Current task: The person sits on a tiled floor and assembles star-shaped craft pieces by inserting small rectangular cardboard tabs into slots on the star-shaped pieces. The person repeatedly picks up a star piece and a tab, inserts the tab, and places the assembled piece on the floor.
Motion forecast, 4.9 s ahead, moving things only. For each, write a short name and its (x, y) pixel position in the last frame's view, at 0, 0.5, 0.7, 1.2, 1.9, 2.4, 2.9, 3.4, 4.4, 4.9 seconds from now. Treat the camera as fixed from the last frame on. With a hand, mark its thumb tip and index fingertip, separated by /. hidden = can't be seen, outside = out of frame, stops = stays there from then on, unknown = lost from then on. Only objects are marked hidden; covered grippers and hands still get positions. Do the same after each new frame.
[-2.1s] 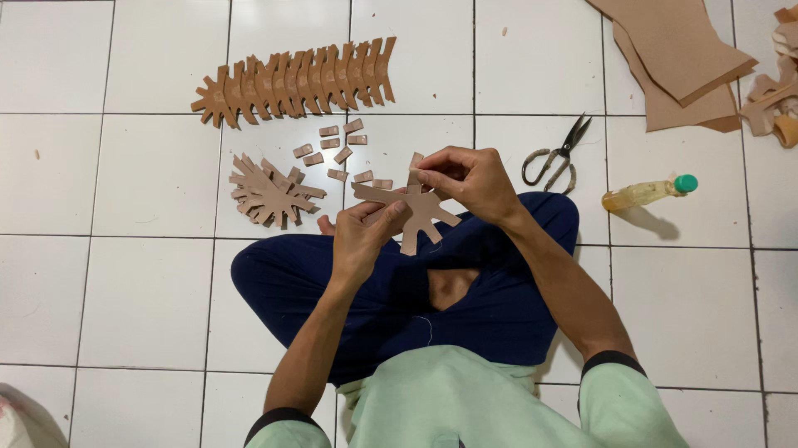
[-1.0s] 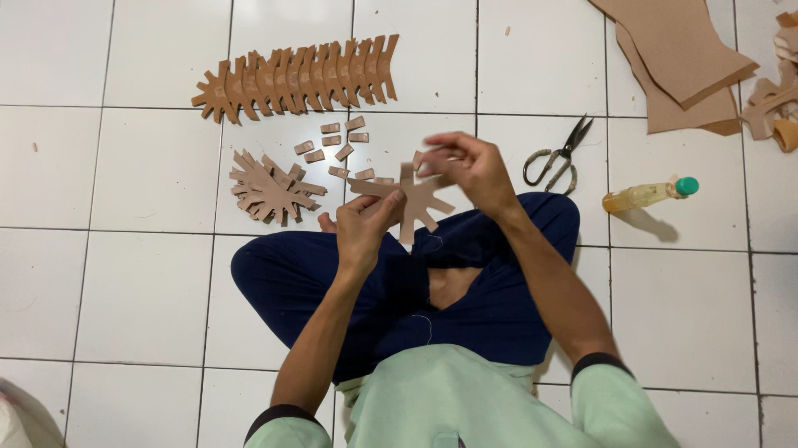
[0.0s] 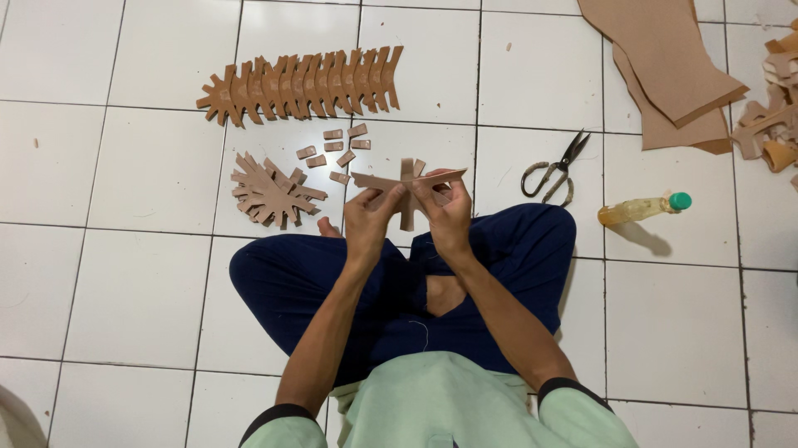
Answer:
tan star-shaped cutout: (408, 188) (403, 196) (398, 198) (362, 207) (256, 189) (266, 193) stops
tan star-shaped cutout: (389, 77) (389, 77) (389, 77) (389, 77) (389, 77) (387, 83) (423, 118) (389, 187) (410, 221) (411, 221)
small rectangular tan tab: (408, 168) (396, 177) (389, 179) (361, 186) hidden hidden hidden hidden hidden hidden
small rectangular tan tab: (360, 144) (360, 144) (360, 144) (360, 144) (364, 148) (439, 181) (444, 164) (445, 181) (406, 194) (407, 195)
left hand: (401, 190)/(399, 188) (403, 199)/(392, 178) (397, 199)/(388, 188) (368, 205)/(358, 193) (314, 186)/(308, 179) (403, 122)/(391, 109) (406, 125)/(402, 124) (371, 187)/(375, 180) (395, 219)/(394, 221) (399, 219)/(392, 223)
right hand: (418, 185)/(425, 177) (418, 196)/(412, 190) (417, 193)/(408, 189) (406, 197)/(409, 172) (364, 158)/(368, 138) (436, 187)/(438, 184) (440, 164)/(438, 162) (444, 176)/(444, 167) (414, 194)/(409, 182) (415, 197)/(412, 185)

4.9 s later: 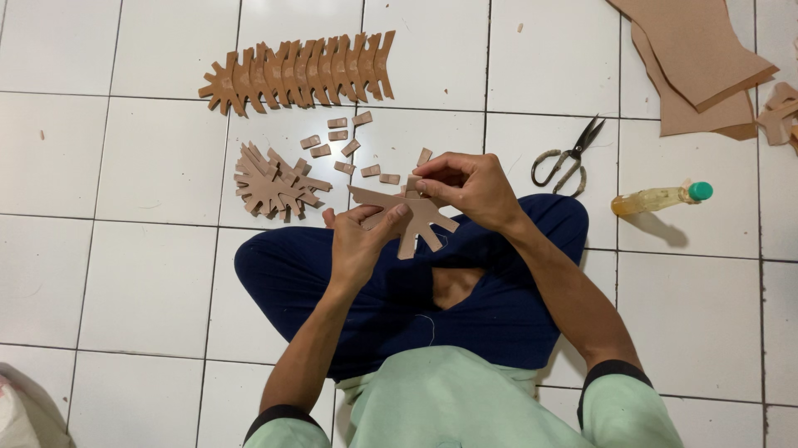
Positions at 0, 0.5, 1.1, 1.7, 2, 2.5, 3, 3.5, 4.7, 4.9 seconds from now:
tan star-shaped cutout: (416, 213) (413, 209) (403, 189) (408, 184) (402, 190) (388, 198) (267, 186) stops
tan star-shaped cutout: (380, 65) (380, 65) (380, 65) (380, 65) (380, 65) (380, 65) (380, 65) (380, 65) (392, 171) (398, 192)
small rectangular tan tab: (413, 185) (412, 181) (399, 167) (408, 158) (394, 167) (379, 179) hidden hidden hidden hidden
small rectangular tan tab: (370, 171) (370, 171) (370, 171) (370, 171) (370, 171) (370, 171) (370, 171) (418, 147) (471, 135) (440, 141)
left hand: (404, 210)/(398, 213) (402, 204)/(398, 207) (394, 190)/(394, 191) (392, 182)/(365, 171) (405, 191)/(387, 169) (390, 199)/(381, 190) (276, 197)/(258, 187) (341, 170)/(330, 159) (372, 172)/(366, 161) (380, 190)/(378, 180)
right hand: (421, 187)/(418, 174) (425, 178)/(421, 163) (412, 183)/(410, 176) (420, 174)/(428, 167) (417, 185)/(413, 179) (422, 181)/(418, 168) (400, 176)/(402, 165) (416, 159)/(415, 149) (472, 140)/(475, 129) (447, 144)/(449, 131)

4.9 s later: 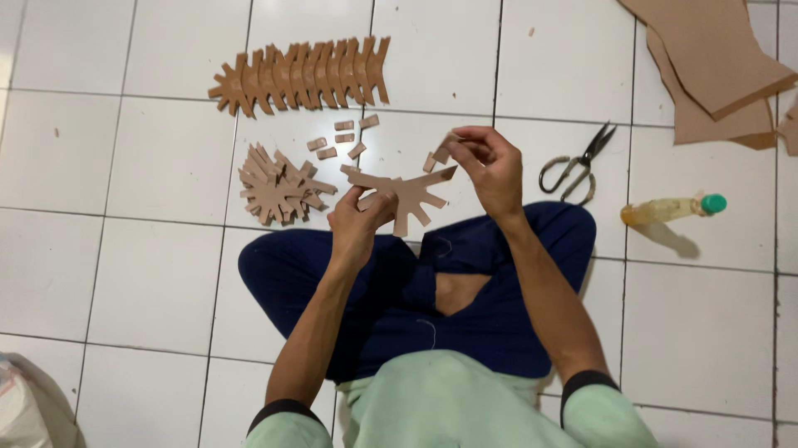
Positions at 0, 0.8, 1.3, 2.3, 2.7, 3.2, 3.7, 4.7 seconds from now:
tan star-shaped cutout: (404, 195) (418, 216) (417, 217) (406, 195) (408, 195) (406, 195) (391, 201) (244, 218)
small rectangular tan tab: (445, 148) (411, 190) (410, 191) (398, 171) (404, 176) (396, 173) (378, 183) hidden
left hand: (385, 193)/(384, 183) (405, 212)/(410, 205) (405, 213)/(409, 215) (393, 192)/(398, 192) (403, 191)/(405, 193) (409, 197)/(398, 181) (392, 201)/(387, 190) (293, 253)/(295, 231)
right hand: (454, 148)/(456, 135) (422, 184)/(421, 176) (421, 188)/(420, 181) (418, 187)/(416, 180) (419, 187)/(424, 178) (421, 190)/(419, 184) (425, 185)/(422, 170) (344, 186)/(359, 167)

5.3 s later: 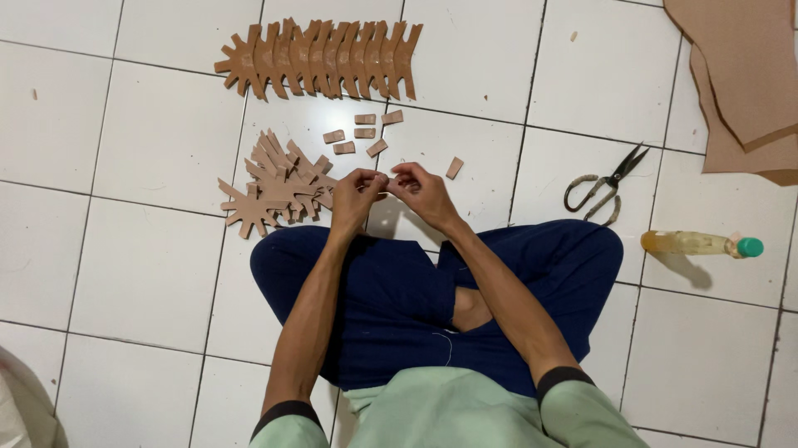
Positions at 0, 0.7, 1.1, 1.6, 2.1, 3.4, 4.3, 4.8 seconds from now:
tan star-shaped cutout: (405, 61) (405, 61) (405, 61) (405, 61) (403, 60) (430, 214) (452, 248) (452, 244)
small rectangular tan tab: (414, 187) (414, 187) (414, 187) (414, 187) (409, 184) (514, 164) (453, 221) (452, 218)
left hand: (385, 175)/(383, 175) (375, 168)/(378, 173) (384, 169)/(373, 163) (388, 151)/(384, 137) (393, 91)/(389, 81) (406, 192)/(402, 182) (430, 230)/(431, 225) (430, 229)/(428, 225)
right hand: (388, 187)/(393, 171) (392, 209)/(394, 179) (434, 185)/(444, 174) (437, 184)/(441, 177) (394, 209)/(385, 185) (518, 154)/(518, 145) (452, 202)/(449, 190) (451, 204)/(448, 192)

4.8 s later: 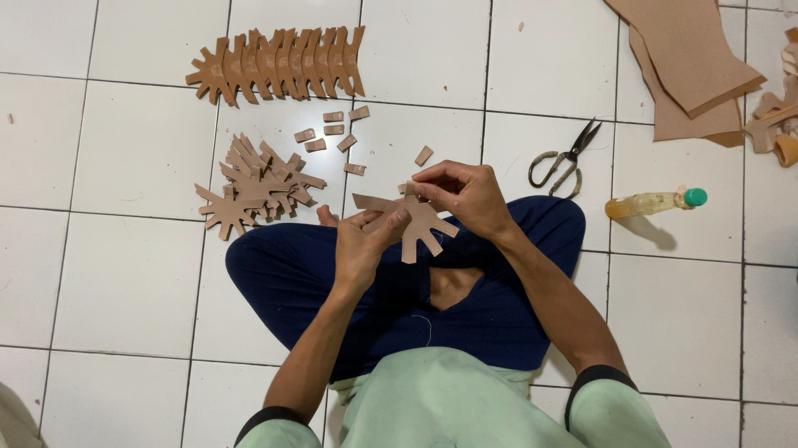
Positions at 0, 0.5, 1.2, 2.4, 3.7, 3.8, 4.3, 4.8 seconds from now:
tan star-shaped cutout: (416, 218) (416, 219) (404, 203) (406, 171) (212, 188) (219, 195) stops
small rectangular tan tab: (413, 190) (410, 192) (399, 177) (397, 136) hidden hidden hidden hidden
small rectangular tan tab: (359, 113) (359, 113) (359, 113) (359, 113) (359, 113) (359, 113) (359, 113) (400, 141)
left hand: (402, 214)/(402, 215) (403, 214)/(400, 215) (390, 200)/(392, 201) (409, 169)/(393, 146) (244, 164)/(183, 154) (253, 173)/(191, 167) (317, 177)/(304, 166) (371, 113)/(362, 97)
right hand: (420, 189)/(417, 180) (420, 191)/(415, 181) (416, 194)/(414, 182) (423, 157)/(418, 148) (420, 168)/(416, 158) (423, 173)/(419, 166) (375, 133)/(373, 110) (400, 143)/(402, 136)

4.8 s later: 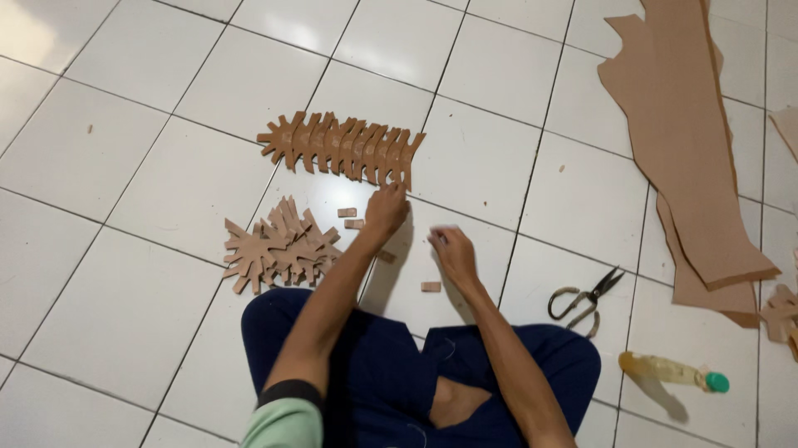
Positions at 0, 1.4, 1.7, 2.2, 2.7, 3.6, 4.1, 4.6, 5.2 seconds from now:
tan star-shaped cutout: (407, 159) (387, 282) (372, 300) (391, 296) (409, 277) (440, 273) (460, 305) (458, 302) (455, 297)
small rectangular tan tab: (434, 238) (460, 292) (462, 284) (463, 281) (510, 270) (518, 251) (484, 271) (469, 275) (465, 272)
left hand: (408, 201)/(404, 186) (368, 266)/(377, 267) (353, 287)/(359, 281) (374, 278)/(376, 278) (391, 267)/(385, 257) (419, 253)/(418, 249) (435, 277)/(435, 260) (436, 281)/(430, 262) (437, 277)/(431, 268)
right hand: (428, 236)/(432, 229) (469, 273)/(460, 268) (468, 273)/(458, 265) (466, 272)/(459, 263) (514, 256)/(514, 247) (518, 231)/(520, 216) (477, 243)/(472, 228) (465, 253)/(461, 238) (465, 252)/(460, 238)

